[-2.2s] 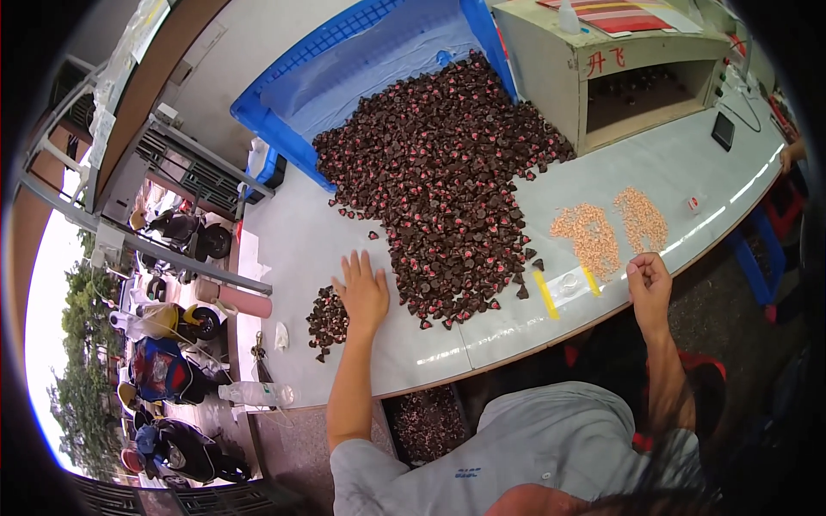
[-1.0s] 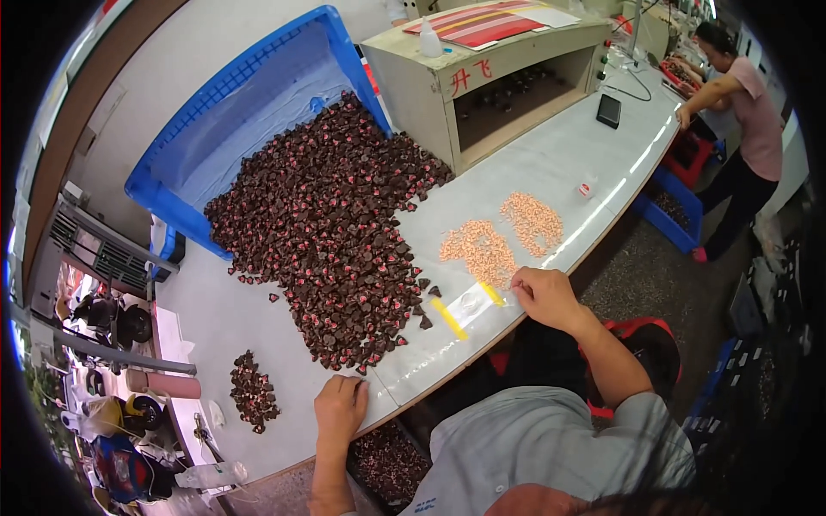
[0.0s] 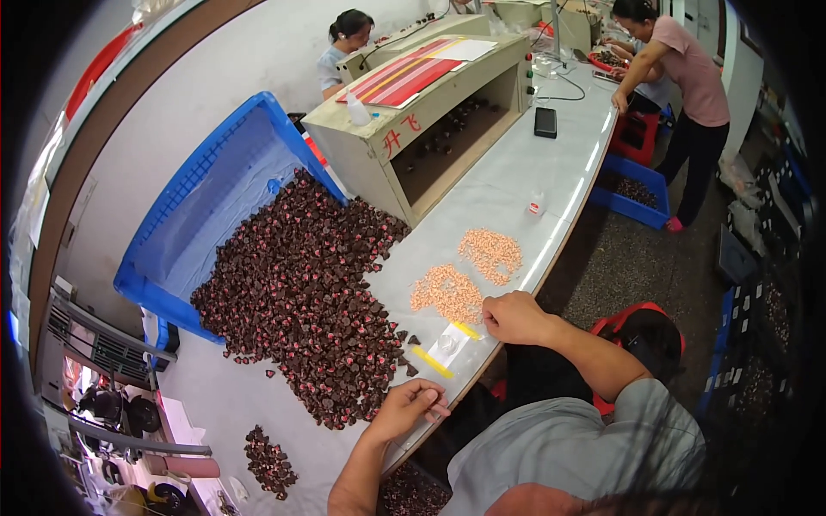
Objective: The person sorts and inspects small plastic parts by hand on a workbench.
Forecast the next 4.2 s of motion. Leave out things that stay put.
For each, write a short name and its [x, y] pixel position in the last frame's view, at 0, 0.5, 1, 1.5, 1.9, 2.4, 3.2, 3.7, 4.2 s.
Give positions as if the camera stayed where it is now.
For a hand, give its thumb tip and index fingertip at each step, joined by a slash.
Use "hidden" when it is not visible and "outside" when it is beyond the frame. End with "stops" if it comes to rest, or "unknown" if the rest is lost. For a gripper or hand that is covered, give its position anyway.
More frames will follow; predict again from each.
dark brown plastic part with pink center: [408, 407] [430, 390] [445, 395] [456, 395] [459, 398] [458, 387] [455, 378] [453, 385] [446, 384]
left hand: [434, 393]/[441, 391] [420, 382]/[434, 386] [439, 390]/[444, 389] [447, 388]/[450, 389] [450, 391]/[454, 391] [451, 391]/[457, 381] [445, 386]/[450, 374] [440, 385]/[444, 375] [439, 386]/[442, 374]
right hand: [491, 317]/[494, 315] [486, 332]/[490, 329] [448, 388]/[450, 381] [451, 386]/[453, 380] [456, 390]/[457, 384] [463, 344]/[466, 338] [463, 339]/[465, 333] [454, 382]/[451, 375] [467, 332]/[467, 332]

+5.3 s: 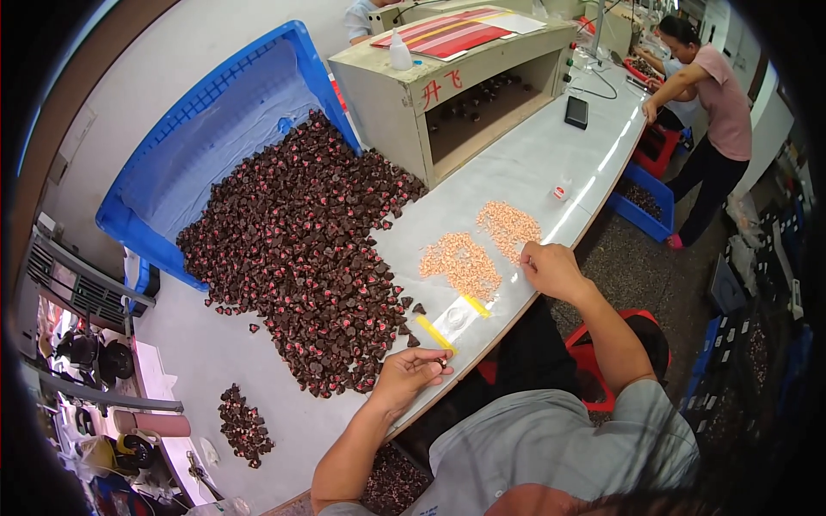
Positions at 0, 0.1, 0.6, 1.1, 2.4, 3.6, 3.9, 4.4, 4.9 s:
dark brown plastic part with pink center: [443, 362] [442, 361] [448, 369] [448, 367] [450, 364] [444, 367] [386, 360] [317, 390] [263, 410]
left hand: [439, 365]/[443, 353] [440, 365]/[443, 353] [443, 370]/[447, 363] [447, 368]/[449, 365] [446, 362]/[453, 353] [438, 366]/[446, 360] [376, 363]/[380, 351] [289, 403]/[278, 392] [333, 408]/[324, 405]
right hand: [529, 264]/[529, 260] [530, 265]/[531, 261] [457, 359]/[458, 350] [462, 353]/[459, 344] [472, 310]/[476, 306] [451, 347]/[454, 336] [501, 277]/[504, 274] [510, 272]/[513, 270] [502, 279]/[505, 278]

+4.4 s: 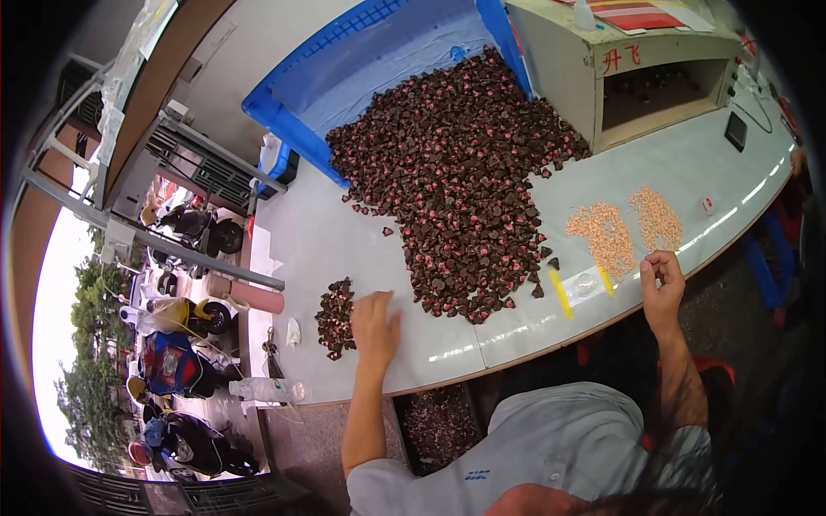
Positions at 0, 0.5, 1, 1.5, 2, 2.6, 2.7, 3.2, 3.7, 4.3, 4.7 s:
dark brown plastic part with pink center: [430, 305] [368, 308] stops
dark brown plastic part with pink center: hidden [428, 318] [522, 313] [552, 323] [553, 331] [557, 326] [559, 324] [562, 320] [559, 317] stops
left hand: [395, 309]/[390, 295] [435, 327]/[428, 322] [522, 315]/[523, 303] [549, 323]/[555, 317] [553, 325]/[554, 325] [557, 326]/[564, 318] [558, 326]/[564, 317] [558, 321]/[565, 314] [553, 317]/[561, 309] stops
right hand: [646, 261]/[648, 261] [636, 265]/[639, 266] [628, 281]/[627, 277] [604, 306]/[609, 301] [561, 327]/[565, 322] [600, 293]/[603, 290] [602, 287]/[607, 284] [600, 285]/[606, 281] [571, 316]/[575, 313] [580, 312]/[583, 309] [664, 260]/[665, 261]

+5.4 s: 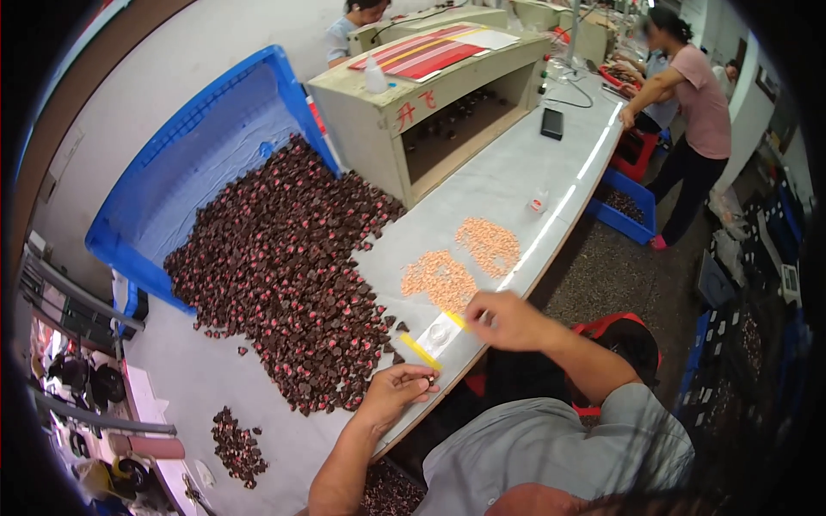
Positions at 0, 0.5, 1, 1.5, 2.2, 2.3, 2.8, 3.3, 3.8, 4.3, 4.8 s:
left hand: [426, 380]/[431, 371] [422, 381]/[426, 376] [420, 380]/[423, 377] [424, 385]/[428, 382] [428, 375]/[434, 366] [428, 375]/[434, 366] [425, 373]/[432, 364] [423, 374]/[431, 366] [418, 377]/[425, 370] [257, 413]/[240, 402] [301, 408]/[285, 404]
right hand: [474, 324]/[474, 318] [434, 378]/[431, 371] [433, 379]/[429, 372] [435, 385]/[437, 379] [454, 326]/[460, 321] [453, 328]/[459, 322] [441, 364]/[443, 359] [434, 368]/[437, 361] [446, 325]/[449, 317] [488, 280]/[490, 278] [485, 283]/[488, 280]

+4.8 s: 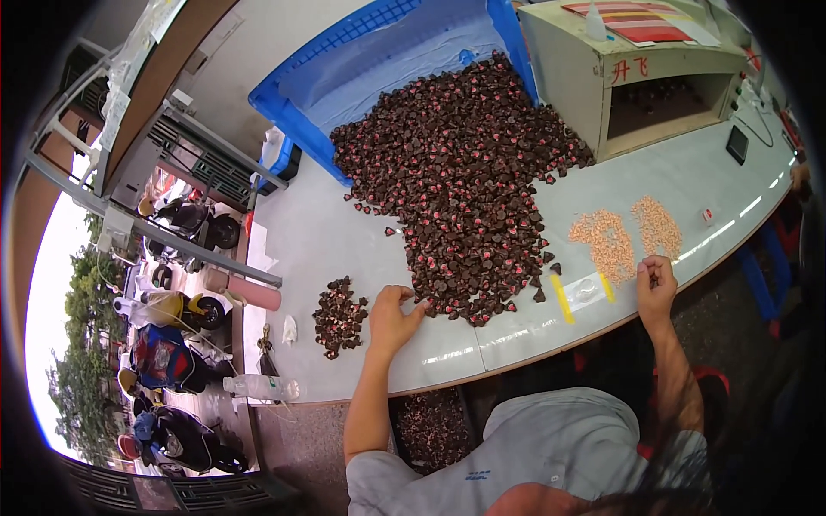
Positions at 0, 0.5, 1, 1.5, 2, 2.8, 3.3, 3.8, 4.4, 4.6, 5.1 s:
dark brown plastic part with pink center: hidden [395, 293] [554, 321] [554, 336] [556, 338] [567, 326] [565, 318] [559, 323] [559, 322] [557, 324] [558, 330]
left hand: [422, 303]/[409, 293] [401, 296]/[398, 291] [550, 323]/[559, 318] [556, 332]/[560, 331] [557, 332]/[559, 334] [562, 327]/[569, 320] [557, 319]/[566, 312] [554, 321]/[564, 313] [555, 323]/[562, 315] [552, 324]/[562, 316] [555, 329]/[562, 324]
right hand: [641, 265]/[645, 263] [633, 279]/[635, 276] [624, 290]/[625, 288] [565, 332]/[571, 328] [564, 334]/[568, 329] [601, 288]/[607, 287] [587, 308]/[591, 304] [570, 321]/[572, 316] [665, 260]/[665, 259] [662, 266]/[663, 266] [619, 296]/[623, 292]

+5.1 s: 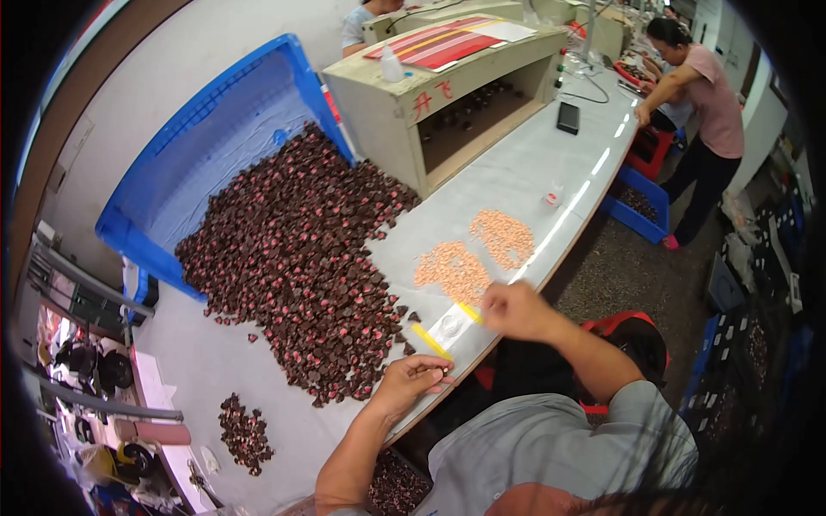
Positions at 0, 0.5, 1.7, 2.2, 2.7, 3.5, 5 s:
dark brown plastic part with pink center: [444, 370] [433, 378] [448, 368] [445, 364] [444, 366] [411, 368] hidden
left hand: [439, 372]/[445, 362] [429, 371]/[434, 369] [444, 368]/[449, 360] [439, 365]/[447, 357] [436, 365]/[445, 356] [406, 369]/[414, 362] [340, 396]/[331, 388]
right hand: [488, 315]/[490, 309] [440, 367]/[442, 362] [465, 319]/[469, 315] [465, 320]/[469, 315] [449, 360]/[451, 356] [467, 300]/[475, 295] [481, 276]/[489, 274]

